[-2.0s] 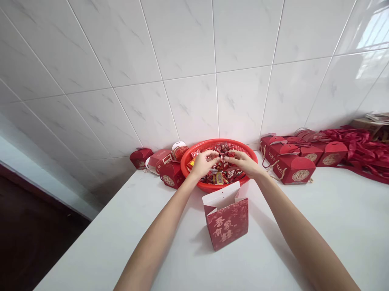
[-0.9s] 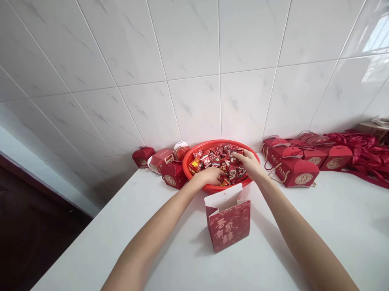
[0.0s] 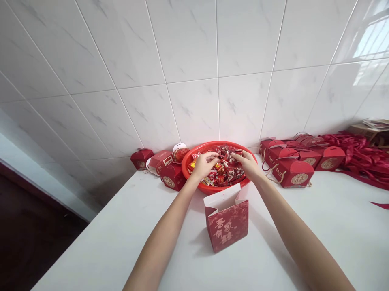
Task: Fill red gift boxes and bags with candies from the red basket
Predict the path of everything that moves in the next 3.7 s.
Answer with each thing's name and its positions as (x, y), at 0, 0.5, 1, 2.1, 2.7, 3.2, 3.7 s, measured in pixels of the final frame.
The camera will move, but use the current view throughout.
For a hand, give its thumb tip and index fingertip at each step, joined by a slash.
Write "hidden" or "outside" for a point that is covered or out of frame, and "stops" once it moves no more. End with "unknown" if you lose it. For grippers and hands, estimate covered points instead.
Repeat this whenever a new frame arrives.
handful of wrapped candies: (236, 155) (236, 156) (233, 155) (241, 173) (234, 180) (228, 183) (229, 197)
left hand: (218, 160)/(220, 156) (217, 156)/(216, 154) (215, 153)/(215, 151) (222, 210)/(212, 206) (226, 218)/(215, 202) (224, 219)/(213, 202) (225, 218)/(217, 202)
right hand: (229, 153)/(230, 155) (228, 156)/(228, 156) (225, 153)/(228, 152) (232, 178)/(232, 177) (231, 185)/(228, 187) (223, 189)/(220, 194) (217, 186)/(219, 189)

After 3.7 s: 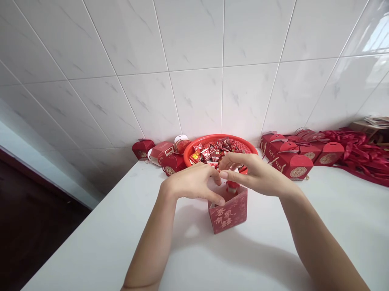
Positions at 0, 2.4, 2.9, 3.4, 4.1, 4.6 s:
red floral gift bag: (229, 210) (328, 163) stops
red gift box with rectangular cream label: (160, 152) (160, 152) (160, 151) (161, 151) (221, 230) (242, 210)
left hand: (226, 204)/(218, 190) (211, 156)/(217, 153) (161, 154)/(158, 151) (156, 153)/(156, 151) (221, 200)/(242, 214) (225, 208)/(226, 216)
right hand: (220, 173)/(222, 177) (309, 134)/(334, 125) (199, 256)/(189, 248) (202, 250)/(195, 247) (252, 181)/(243, 183) (252, 195)/(244, 198)

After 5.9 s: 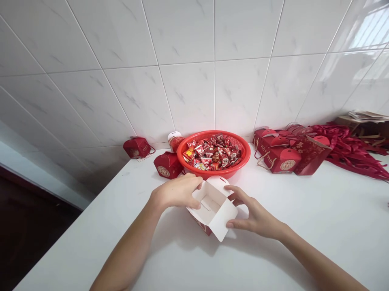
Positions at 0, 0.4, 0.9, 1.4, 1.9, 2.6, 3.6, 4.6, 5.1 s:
handful of wrapped candies: hidden hidden hidden hidden hidden hidden (215, 146) (221, 146) (224, 143)
left hand: (198, 206)/(197, 195) (209, 186)/(208, 183) (211, 173)/(214, 171) (215, 173)/(221, 169) (214, 173)/(218, 174) (224, 158)/(227, 158) (210, 140)/(216, 135) (218, 142)/(218, 133) (220, 142)/(219, 141)
right hand: (228, 224)/(224, 189) (241, 192)/(234, 185) (240, 185)/(238, 191) (242, 194)/(233, 193) (242, 197)/(233, 197) (245, 172)/(243, 177) (218, 147)/(217, 148) (215, 153)/(217, 147) (218, 147)/(225, 147)

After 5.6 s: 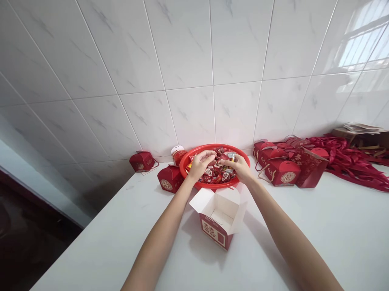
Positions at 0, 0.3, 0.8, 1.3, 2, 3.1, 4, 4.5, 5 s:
red gift box with rectangular cream label: (219, 220) (219, 220) (222, 223) (221, 223) (222, 228) (217, 232) (250, 216) (296, 188) (294, 184)
handful of wrapped candies: (230, 158) (229, 167) (224, 201) (220, 224) (220, 224) hidden hidden hidden hidden
left hand: (216, 156)/(216, 155) (207, 191)/(208, 191) (202, 219)/(204, 201) (202, 223)/(205, 201) (207, 241)/(212, 222) (218, 227)/(215, 217) (235, 213)/(231, 217) (220, 196)/(221, 194) (220, 202)/(221, 201)
right hand: (220, 161)/(222, 157) (217, 173)/(217, 166) (213, 202)/(212, 195) (219, 200)/(210, 198) (255, 210)/(245, 190) (234, 224)/(234, 218) (239, 209)/(243, 199) (287, 181)/(284, 171) (273, 165)/(278, 158)

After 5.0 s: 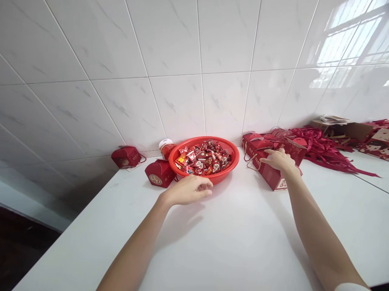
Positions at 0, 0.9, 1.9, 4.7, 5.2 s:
red gift box with round gold emblem and cord handle: (159, 174) (159, 174) (191, 224) (209, 212) (208, 213)
left hand: (210, 193)/(211, 192) (168, 157)/(169, 156) (192, 200)/(202, 203) (192, 221)/(197, 194) (190, 215)/(189, 194)
right hand: (259, 156)/(264, 149) (261, 145)/(270, 140) (210, 195)/(202, 193) (233, 219)/(223, 192) (230, 212)/(217, 181)

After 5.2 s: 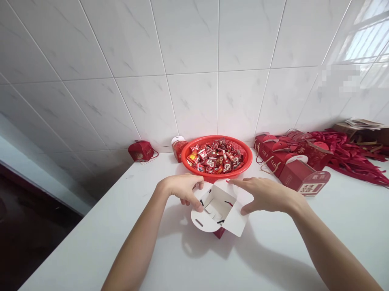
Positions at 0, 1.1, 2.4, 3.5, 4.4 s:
left hand: (202, 211)/(200, 191) (209, 170)/(210, 164) (213, 163)/(214, 166) (209, 151)/(211, 155) (217, 154)/(216, 156)
right hand: (242, 212)/(229, 180) (275, 242)/(246, 201) (221, 162)/(216, 159) (219, 165)/(217, 163) (218, 160)/(218, 161)

